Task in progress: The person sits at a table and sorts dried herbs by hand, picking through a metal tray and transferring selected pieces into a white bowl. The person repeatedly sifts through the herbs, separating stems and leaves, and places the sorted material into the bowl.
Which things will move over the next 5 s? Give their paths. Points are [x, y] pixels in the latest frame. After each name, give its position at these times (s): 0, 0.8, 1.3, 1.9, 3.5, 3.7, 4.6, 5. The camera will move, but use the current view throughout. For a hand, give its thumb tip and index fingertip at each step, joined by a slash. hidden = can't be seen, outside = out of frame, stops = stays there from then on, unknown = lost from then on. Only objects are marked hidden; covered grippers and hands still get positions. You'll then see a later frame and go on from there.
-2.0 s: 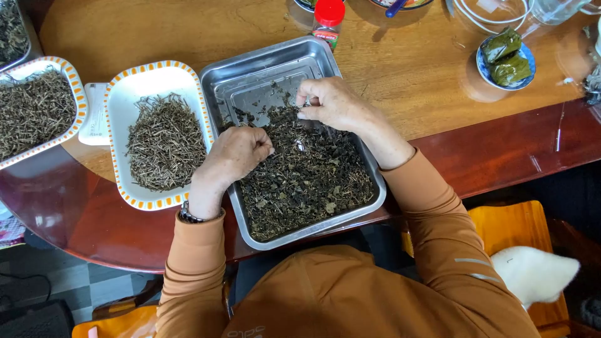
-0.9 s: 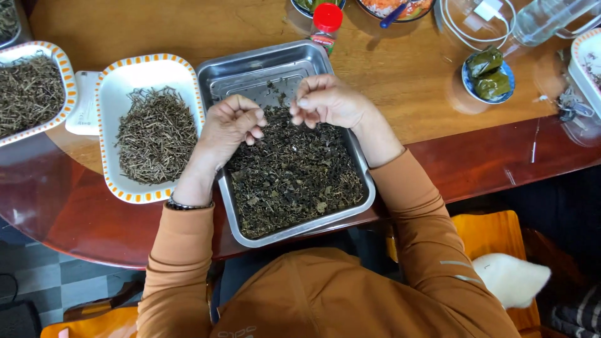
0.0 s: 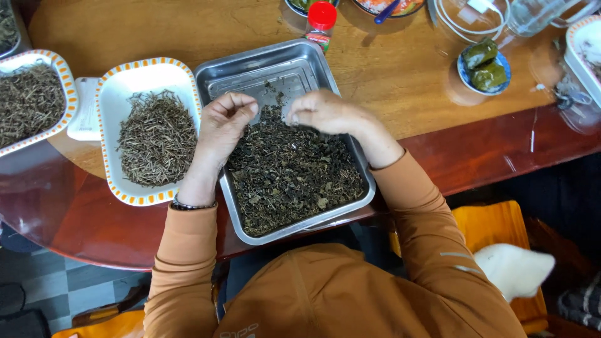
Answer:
white bowl with orange-striped rim: [150, 131] [159, 133] [160, 147] [165, 190] [166, 207] stops
metal tray of dried herbs: [284, 141] [288, 145] [285, 160] [291, 189] [293, 208] stops
left hand: [258, 103]/[257, 101] [201, 196]/[188, 176] [195, 219]/[193, 202] [200, 260]/[200, 245] [245, 283]/[244, 278] [274, 271]/[276, 262] [299, 251]/[303, 240] [315, 237]/[320, 231]
right hand: [293, 118]/[285, 122] [327, 111]/[336, 109] [332, 127]/[338, 126] [341, 151]/[347, 150] [361, 153]/[370, 151] [356, 208]/[355, 213] [327, 242]/[332, 240] [341, 241]/[339, 241]

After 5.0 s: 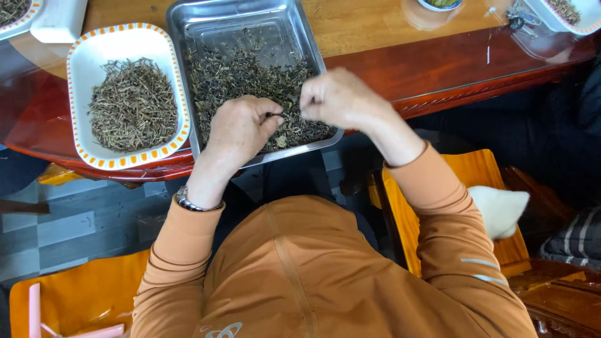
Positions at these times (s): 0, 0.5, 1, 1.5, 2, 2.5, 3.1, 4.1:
left hand: [277, 117]/[282, 112] [264, 104]/[272, 100] [278, 122]/[281, 119] [247, 112]/[251, 107] [286, 129]/[293, 127] [289, 123]/[288, 135] [234, 93]/[242, 89] [287, 119]/[287, 122]
right hand: [301, 113]/[299, 115] [292, 108]/[288, 105] [309, 82]/[300, 77] [298, 119]/[297, 118] [294, 102]/[293, 99] [303, 86]/[301, 85] [308, 120]/[313, 125] [316, 80]/[311, 78]

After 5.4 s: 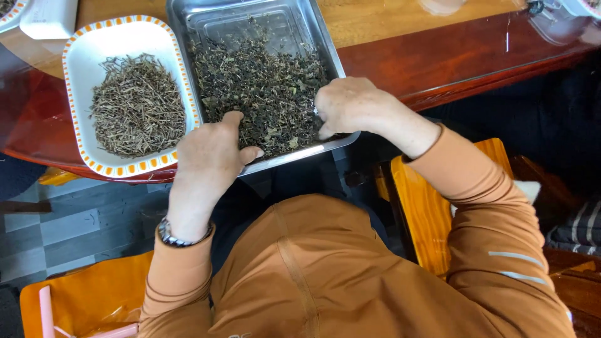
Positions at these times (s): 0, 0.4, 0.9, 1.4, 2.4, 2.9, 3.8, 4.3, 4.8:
left hand: [254, 151]/[240, 121] [258, 147]/[244, 129] [237, 120]/[236, 121] [249, 113]/[253, 109] [241, 105]/[239, 116] [201, 95]/[209, 109] [194, 116]/[192, 104] [231, 126]/[230, 118] [233, 124]/[232, 122]
right hand: [323, 140]/[329, 130] [274, 120]/[280, 116] [284, 99]/[286, 101] [279, 112]/[271, 107] [276, 117]/[274, 116] [276, 98]/[282, 106] [267, 118]/[266, 118] [268, 110]/[270, 111] [263, 112]/[264, 114]

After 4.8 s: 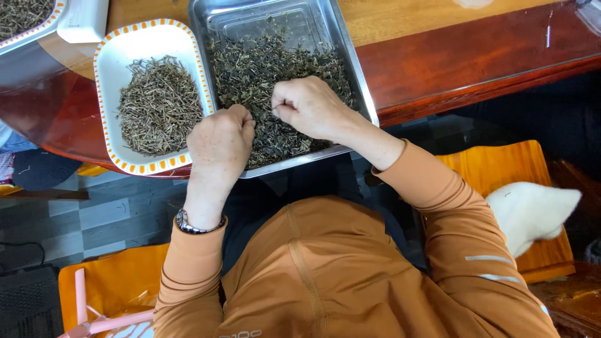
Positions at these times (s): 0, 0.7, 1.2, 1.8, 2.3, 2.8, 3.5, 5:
left hand: [248, 123]/[246, 122] [241, 121]/[242, 118] [248, 125]/[249, 125] [255, 120]/[255, 120] [290, 118]/[286, 110] [283, 113]/[284, 114] [290, 103]/[290, 105] [212, 108]/[219, 111]
right hand: [277, 113]/[277, 114] [299, 94]/[299, 93] [279, 115]/[281, 115] [307, 91]/[317, 96] [313, 128]/[311, 118] [301, 94]/[304, 92] [331, 75]/[337, 73] [314, 95]/[320, 101]

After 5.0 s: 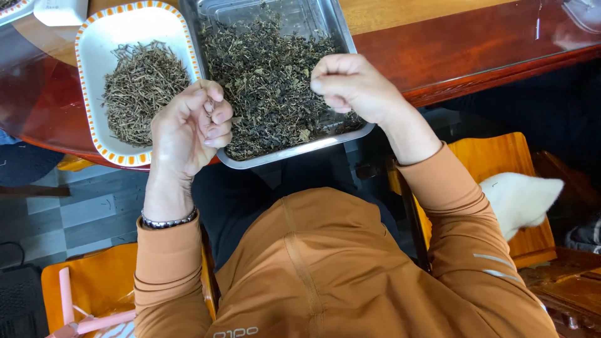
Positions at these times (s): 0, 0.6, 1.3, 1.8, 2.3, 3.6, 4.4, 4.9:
left hand: [207, 97]/[215, 100] [212, 90]/[230, 97] [259, 121]/[256, 119] [242, 109]/[244, 114] [242, 109]/[241, 115] [240, 124]/[237, 121] [268, 86]/[261, 91] [255, 78]/[250, 95]
right hand: [313, 85]/[319, 91] [300, 105]/[295, 101] [326, 69]/[331, 62] [300, 95]/[295, 95] [311, 102]/[306, 98] [304, 105]/[303, 96] [306, 79]/[309, 87] [306, 90]/[312, 92]

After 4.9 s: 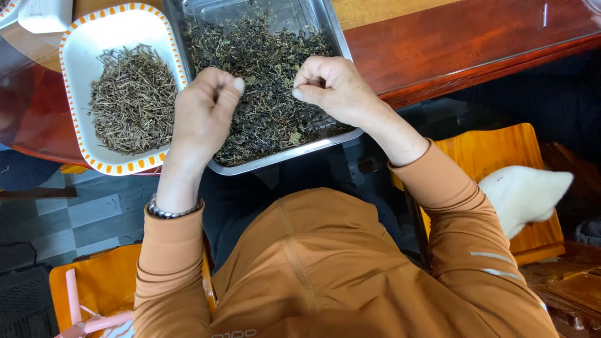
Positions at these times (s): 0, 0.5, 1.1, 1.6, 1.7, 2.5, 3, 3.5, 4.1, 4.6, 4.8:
small bunch of dried stems: hidden [202, 120] [197, 120] [197, 117] [195, 120] [209, 112] [218, 107] hidden hidden hidden hidden
small bunch of dried stems: hidden hidden [299, 91] [307, 91] [308, 91] [321, 90] hidden hidden hidden [318, 86] [324, 75]
left hand: [240, 83]/[235, 100] [203, 98]/[194, 107] [190, 99]/[198, 96] [200, 93]/[191, 94] [202, 91]/[193, 92] [257, 91]/[256, 95] [223, 88]/[224, 86] [242, 111]/[243, 106] [254, 127]/[252, 127] [260, 122]/[262, 127] [253, 113]/[258, 114]
right hand: [295, 92]/[300, 95] [261, 105]/[259, 104] [291, 82]/[294, 75] [296, 114]/[288, 112] [296, 112]/[292, 114] [317, 82]/[317, 74] [288, 109]/[291, 111] [285, 112]/[285, 116] [291, 92]/[293, 97] [308, 69]/[310, 72] [318, 66]/[319, 55]

